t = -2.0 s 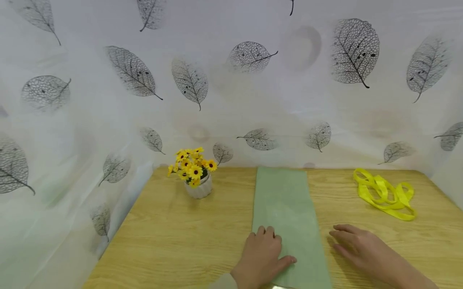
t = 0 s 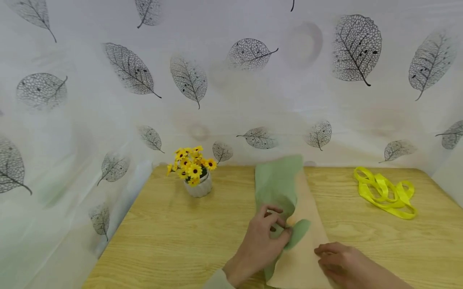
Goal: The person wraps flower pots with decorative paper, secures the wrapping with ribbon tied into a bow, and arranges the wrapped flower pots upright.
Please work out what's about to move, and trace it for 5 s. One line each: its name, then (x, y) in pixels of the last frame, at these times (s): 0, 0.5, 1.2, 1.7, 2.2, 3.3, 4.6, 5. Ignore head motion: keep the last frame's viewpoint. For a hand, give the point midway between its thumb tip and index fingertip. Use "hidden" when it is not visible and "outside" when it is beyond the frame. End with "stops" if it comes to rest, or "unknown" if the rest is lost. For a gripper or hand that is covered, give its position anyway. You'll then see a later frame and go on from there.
left hand: (291, 232) (280, 217) (274, 217) (258, 214) (250, 220) (233, 238) (231, 244) (210, 207)
right hand: (319, 270) (327, 273) (337, 275) (346, 275) (351, 275) (357, 276) stops

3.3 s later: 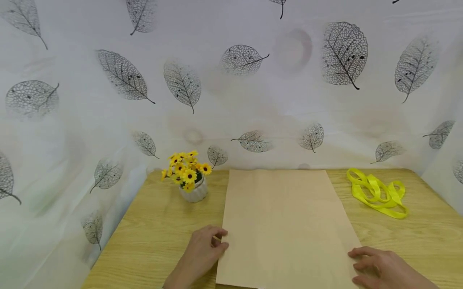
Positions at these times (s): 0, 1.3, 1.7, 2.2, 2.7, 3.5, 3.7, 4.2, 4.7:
white pot of yellow flowers: (190, 180) (190, 180) (190, 180) (190, 180) (190, 176) (189, 174) (190, 174) (196, 174) (201, 175)
left hand: (229, 242) (227, 249) (205, 211) (193, 193) (194, 187) (189, 183) (190, 183) (198, 183) (204, 183)

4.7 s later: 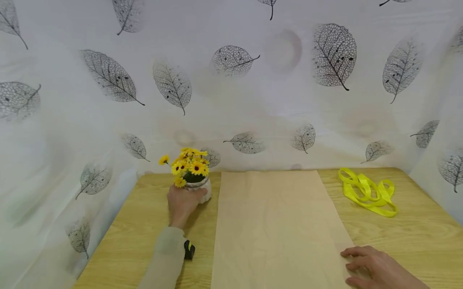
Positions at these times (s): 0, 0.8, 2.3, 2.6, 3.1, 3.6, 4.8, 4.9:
green and tan wrapping paper: (276, 226) (276, 226) (276, 226) (276, 226) (276, 226) (276, 226) (265, 226) (264, 226)
white pot of yellow flowers: (193, 177) (209, 176) (286, 192) (284, 195) (284, 195) (284, 195) (271, 194) (269, 193)
left hand: (197, 185) (214, 180) (287, 194) (287, 197) (273, 207) (248, 224) (231, 236) (230, 235)
right hand: (344, 275) (346, 275) (345, 276) (344, 276) (343, 274) (328, 248) (271, 205) (269, 205)

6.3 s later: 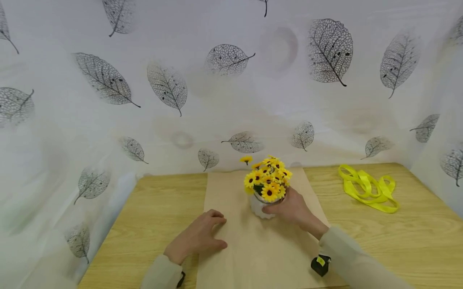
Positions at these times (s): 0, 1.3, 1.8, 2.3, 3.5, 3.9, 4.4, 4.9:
white pot of yellow flowers: (266, 190) (272, 187) (280, 186) (285, 185) (296, 194) (299, 194) stops
left hand: (226, 234) (260, 202) (266, 196) (271, 198) (279, 197) (282, 197) stops
right hand: (268, 198) (273, 194) (277, 191) (284, 194) (292, 199) (295, 200) (299, 208) (300, 203)

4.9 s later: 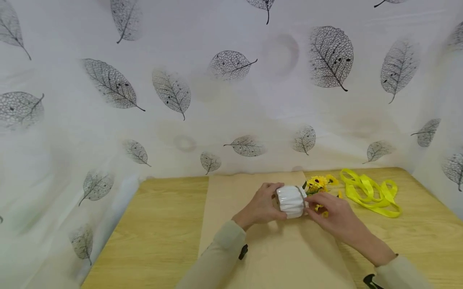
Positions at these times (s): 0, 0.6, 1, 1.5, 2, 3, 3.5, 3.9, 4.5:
green and tan wrapping paper: (262, 228) (262, 228) (262, 228) (262, 228) (263, 226) (260, 226) (255, 226) (250, 226) (243, 226)
white pot of yellow flowers: (301, 200) (298, 201) (298, 200) (297, 202) (297, 199) (296, 200) (290, 200) (286, 201) (278, 202)
left hand: (286, 201) (285, 202) (285, 201) (220, 202) (208, 214) (204, 212) (197, 213) (192, 212) (186, 204)
right hand: (301, 206) (295, 205) (294, 207) (295, 208) (294, 203) (293, 206) (286, 206) (281, 206) (273, 207)

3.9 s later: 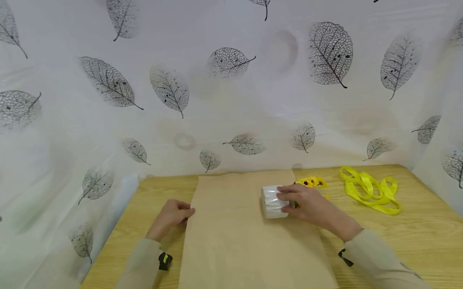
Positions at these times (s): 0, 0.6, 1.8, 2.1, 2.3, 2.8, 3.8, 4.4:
green and tan wrapping paper: (250, 224) (242, 225) (242, 226) (248, 225) (250, 225) (254, 223) (261, 222) (265, 219)
white pot of yellow flowers: (284, 200) (276, 200) (267, 201) (268, 200) (268, 200) (267, 200) (284, 204) (284, 204)
left hand: (192, 211) (185, 203) (215, 169) (230, 167) (239, 166) (247, 166) (267, 171) (272, 175)
right hand: (280, 205) (273, 205) (262, 206) (262, 207) (263, 206) (262, 204) (274, 179) (273, 184)

